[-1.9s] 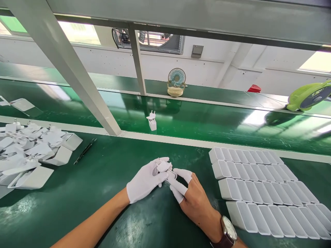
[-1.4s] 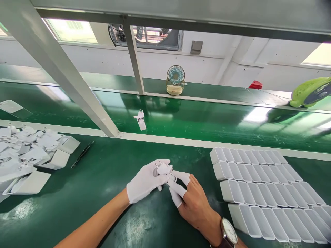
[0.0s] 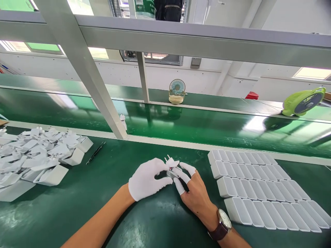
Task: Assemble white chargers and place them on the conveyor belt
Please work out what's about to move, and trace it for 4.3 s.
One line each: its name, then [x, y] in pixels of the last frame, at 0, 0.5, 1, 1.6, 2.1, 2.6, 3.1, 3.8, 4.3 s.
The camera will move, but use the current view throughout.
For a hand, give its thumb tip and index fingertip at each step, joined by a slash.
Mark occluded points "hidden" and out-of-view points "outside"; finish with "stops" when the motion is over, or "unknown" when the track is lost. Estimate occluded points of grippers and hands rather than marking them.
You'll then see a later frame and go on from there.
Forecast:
white charger with plug cover: [173, 169] [173, 166] [173, 167] [170, 168] [171, 170] [173, 170] [176, 175] stops
left hand: [169, 177]/[170, 171] [170, 177]/[174, 177] [166, 176]/[170, 177] [159, 170]/[164, 168] [160, 171]/[165, 163] [163, 174]/[168, 161] [172, 181]/[171, 166] [173, 181]/[172, 166] [171, 185]/[173, 166]
right hand: [180, 178]/[174, 167] [181, 180]/[173, 172] [182, 183]/[174, 180] [176, 178]/[169, 168] [178, 178]/[169, 169] [175, 179]/[169, 169] [181, 168]/[173, 169] [180, 168]/[170, 174] [182, 169]/[172, 174]

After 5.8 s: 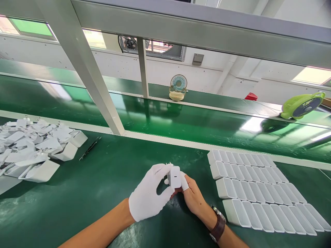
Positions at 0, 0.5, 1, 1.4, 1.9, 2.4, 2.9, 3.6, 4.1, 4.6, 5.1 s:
white charger with plug cover: [175, 177] [174, 177] [172, 178] [171, 179] [170, 179] [174, 170] [166, 165] [166, 165] [167, 165] [160, 155] [150, 163]
black tweezers: [90, 148] [90, 148] [90, 148] [90, 148] [90, 148] [90, 148] [90, 148] [148, 189] [164, 175] [162, 178] [181, 176]
left hand: [167, 186]/[172, 167] [164, 186]/[173, 168] [165, 175]/[170, 169] [162, 175]/[169, 169] [166, 180]/[171, 169] [165, 178]/[170, 167] [147, 167]/[148, 150] [141, 196]/[148, 193] [161, 167]/[154, 148] [159, 145]/[161, 146] [148, 150]/[152, 153]
right hand: [178, 174]/[168, 178] [179, 174]/[168, 180] [178, 175]/[169, 184] [178, 174]/[169, 183] [176, 175]/[168, 181] [178, 177]/[180, 166] [179, 183]/[175, 173] [168, 202]/[162, 191] [178, 192]/[174, 181] [171, 191]/[169, 189] [181, 183]/[176, 175]

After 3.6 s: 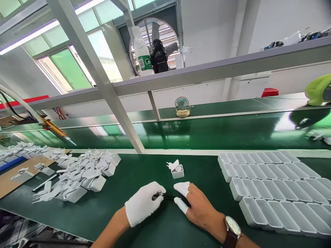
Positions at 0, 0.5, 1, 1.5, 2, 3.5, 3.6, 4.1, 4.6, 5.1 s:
white charger with plug cover: [177, 170] [178, 171] [170, 161] [163, 168] [169, 175] [174, 179] [174, 179] [175, 181] stops
black tweezers: [168, 197] [179, 182] [180, 187] [193, 181] [198, 183] [195, 189] [195, 189] [196, 194] [194, 195] [194, 188]
left hand: [159, 196]/[164, 194] [173, 172]/[166, 158] [167, 154]/[170, 155] [160, 158]/[163, 161] [169, 163]/[169, 169] [173, 165]/[177, 172] [174, 166]/[178, 172] [173, 167]/[176, 174] [173, 169]/[174, 173] [174, 169]/[173, 173]
right hand: [180, 199]/[174, 190] [184, 187]/[180, 179] [182, 190]/[181, 190] [186, 180]/[184, 176] [186, 182]/[183, 177] [185, 186]/[180, 182] [185, 186]/[180, 182] [185, 191]/[178, 185] [183, 190]/[176, 186] [183, 188]/[177, 186]

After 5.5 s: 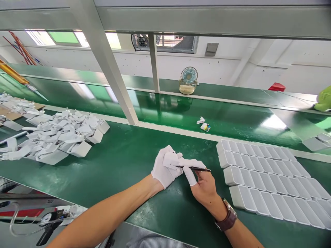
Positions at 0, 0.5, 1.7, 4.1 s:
white charger with plug cover: [171, 161] [171, 159] [172, 161] [184, 161]
left hand: [173, 147]/[174, 154] [173, 148]/[173, 154] [172, 147]/[172, 153] [153, 117]/[151, 111]
right hand: [184, 170]/[181, 163] [183, 171]/[180, 161] [183, 171]/[177, 165] [168, 186]/[175, 184]

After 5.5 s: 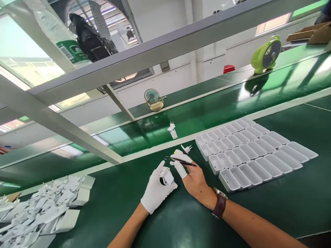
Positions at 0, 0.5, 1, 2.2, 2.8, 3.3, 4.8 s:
white charger with plug cover: [167, 177] [153, 176] [154, 178] [153, 182] [152, 183] [149, 183] [147, 179]
black tweezers: [183, 162] [175, 178] [172, 189] [171, 190] [170, 194] [169, 187] [169, 181]
left hand: [173, 186]/[165, 162] [145, 167]/[156, 168] [145, 168]/[158, 168] [149, 169]/[158, 172] [151, 170]/[154, 174] [146, 168]/[151, 173] [143, 169]/[154, 172]
right hand: [175, 165]/[172, 157] [169, 181]/[164, 173] [169, 193]/[159, 184] [169, 192]/[157, 187] [166, 197]/[154, 194] [166, 189]/[157, 186] [170, 185]/[159, 178]

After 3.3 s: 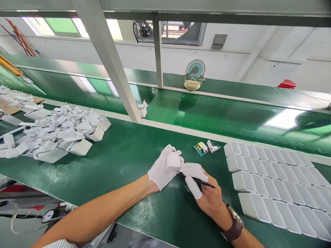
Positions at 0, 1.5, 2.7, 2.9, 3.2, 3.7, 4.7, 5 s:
white charger with plug cover: [173, 162] [171, 156] [173, 115] [173, 111] [170, 113] [140, 109] stops
black tweezers: [198, 180] [194, 171] [183, 160] [182, 159] [181, 162] [176, 174] [118, 135] [121, 137]
left hand: [174, 146]/[175, 152] [167, 143]/[179, 153] unknown
right hand: [190, 178]/[185, 171] [190, 174]/[184, 163] [180, 177]/[177, 164] [179, 178]/[177, 164] [180, 178]/[178, 167] [197, 169]/[194, 161] [189, 176]/[186, 166] [188, 178]/[184, 168]

